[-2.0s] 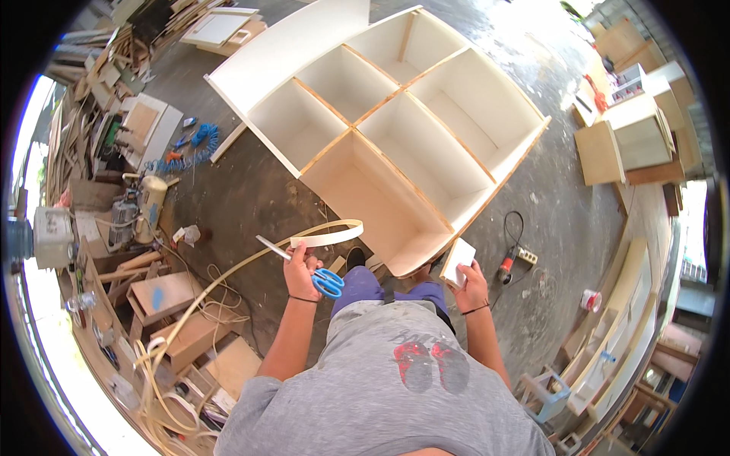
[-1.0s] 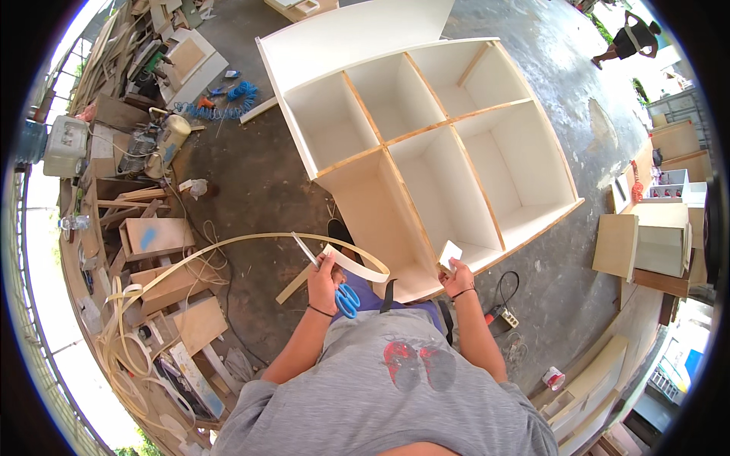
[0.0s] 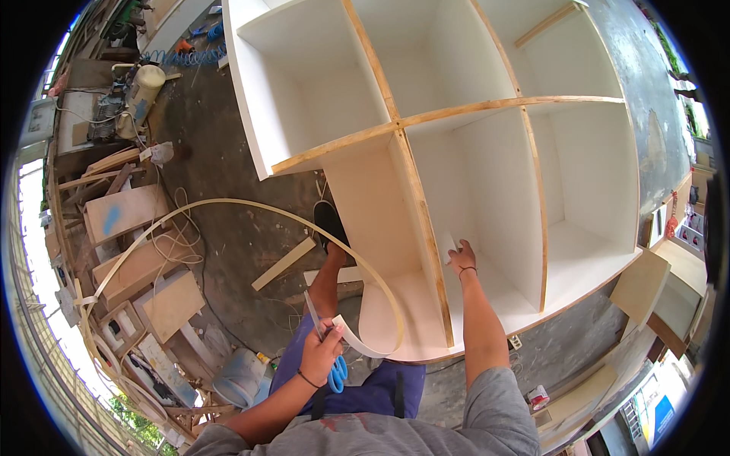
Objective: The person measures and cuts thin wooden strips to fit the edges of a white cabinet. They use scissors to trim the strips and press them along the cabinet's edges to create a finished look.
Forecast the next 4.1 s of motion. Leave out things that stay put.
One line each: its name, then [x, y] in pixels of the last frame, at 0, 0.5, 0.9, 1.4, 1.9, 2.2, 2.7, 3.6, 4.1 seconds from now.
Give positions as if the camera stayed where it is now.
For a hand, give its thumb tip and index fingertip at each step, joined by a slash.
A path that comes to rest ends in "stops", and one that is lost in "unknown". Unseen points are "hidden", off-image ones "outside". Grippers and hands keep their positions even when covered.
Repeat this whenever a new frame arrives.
blue-handled scissors: [331, 358] [333, 348] [334, 347] [338, 346] [343, 312] [317, 280] [332, 253] [315, 204] [318, 208]
long cream edge banding strip: [257, 205] [257, 195] [253, 195] [257, 193] [253, 197] [243, 205] [232, 254] [253, 219] [245, 214]
small white wooden block: [451, 244] [442, 209] [434, 205] [431, 205] [431, 205] [431, 205] hidden hidden hidden
left hand: [339, 327]/[342, 325] [344, 314]/[346, 313] [343, 314]/[343, 313] [349, 314]/[350, 312] [343, 267]/[344, 266] [308, 233]/[310, 233] [325, 205]/[323, 211] [294, 170]/[293, 177] [295, 172]/[296, 181]
right hand: [449, 251]/[460, 240] [451, 237]/[459, 226] [446, 236]/[452, 226] [446, 233]/[451, 227] [429, 272]/[419, 268] [430, 300]/[435, 300] [478, 203]/[502, 210] [400, 130]/[422, 126] [400, 131]/[425, 132]

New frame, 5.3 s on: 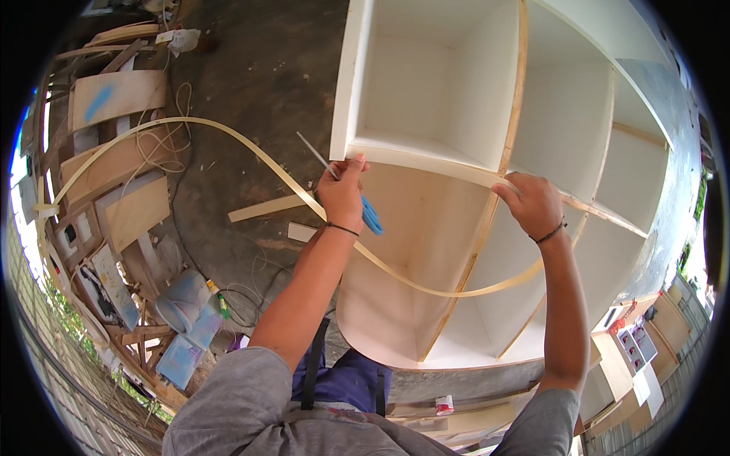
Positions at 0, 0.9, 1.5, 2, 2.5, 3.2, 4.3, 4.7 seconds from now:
blue-handled scissors: [364, 206] [349, 197] [362, 204] [358, 204] [358, 204] [367, 204] [379, 207] [363, 316]
long cream edge banding strip: [287, 179] [362, 242] [301, 181] [287, 176] [291, 172] [287, 168] [283, 166] [202, 185]
left hand: [360, 154]/[356, 166] [351, 150]/[345, 158] [357, 152]/[354, 165] [356, 156]/[354, 166] [353, 156]/[350, 166] [361, 156]/[354, 166] [363, 155]/[363, 165] [391, 270]/[380, 275]
right hand: [496, 186]/[511, 191] [490, 180]/[505, 185] [497, 186]/[510, 192] [495, 188]/[507, 188] [495, 189]/[508, 192] [493, 184]/[507, 187] [494, 227]/[510, 231] [429, 361]/[437, 350]

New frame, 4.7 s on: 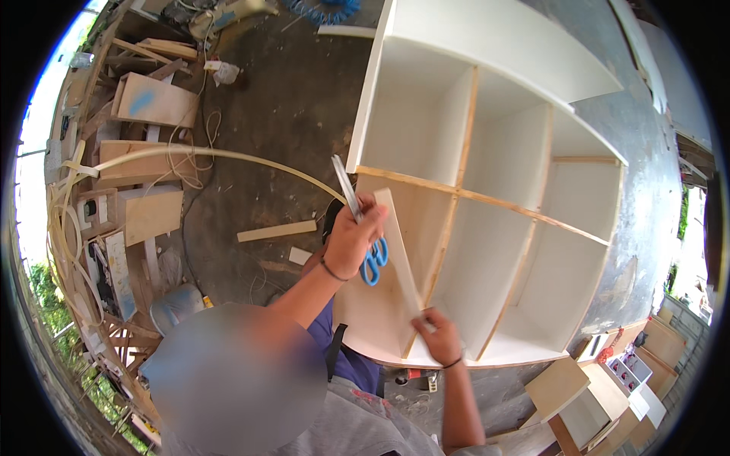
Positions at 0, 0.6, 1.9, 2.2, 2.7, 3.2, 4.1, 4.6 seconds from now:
blue-handled scissors: [367, 242] [484, 397] [443, 438] outside outside outside outside outside
long cream edge banding strip: [274, 164] [228, 385] outside outside outside outside outside outside
left hand: [384, 209]/[378, 215] [511, 417]/[504, 407] outside outside outside outside outside outside
right hand: [412, 321]/[419, 316] [436, 425]/[450, 419] outside/[432, 436] outside/[436, 454] outside outside outside outside

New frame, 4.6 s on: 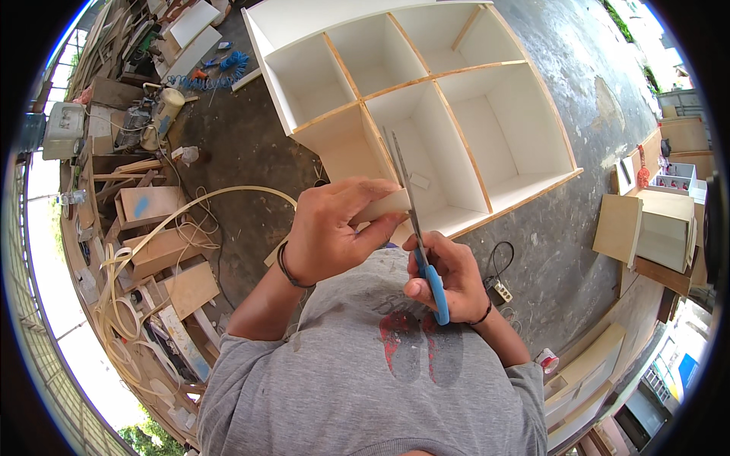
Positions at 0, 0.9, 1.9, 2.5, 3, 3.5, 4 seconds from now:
long cream edge banding strip: [228, 189] [235, 180] [234, 188] [239, 180] [233, 196] [236, 187] [242, 183]
left hand: [390, 217]/[393, 191] [391, 223]/[395, 197] [394, 224]/[400, 199] [402, 226]/[402, 201] [401, 229]/[404, 203] [402, 231]/[401, 205] [406, 233]/[408, 206]
right hand: [402, 290]/[406, 250] [400, 296]/[407, 256] [409, 301]/[407, 247] [410, 306]/[407, 244] stops

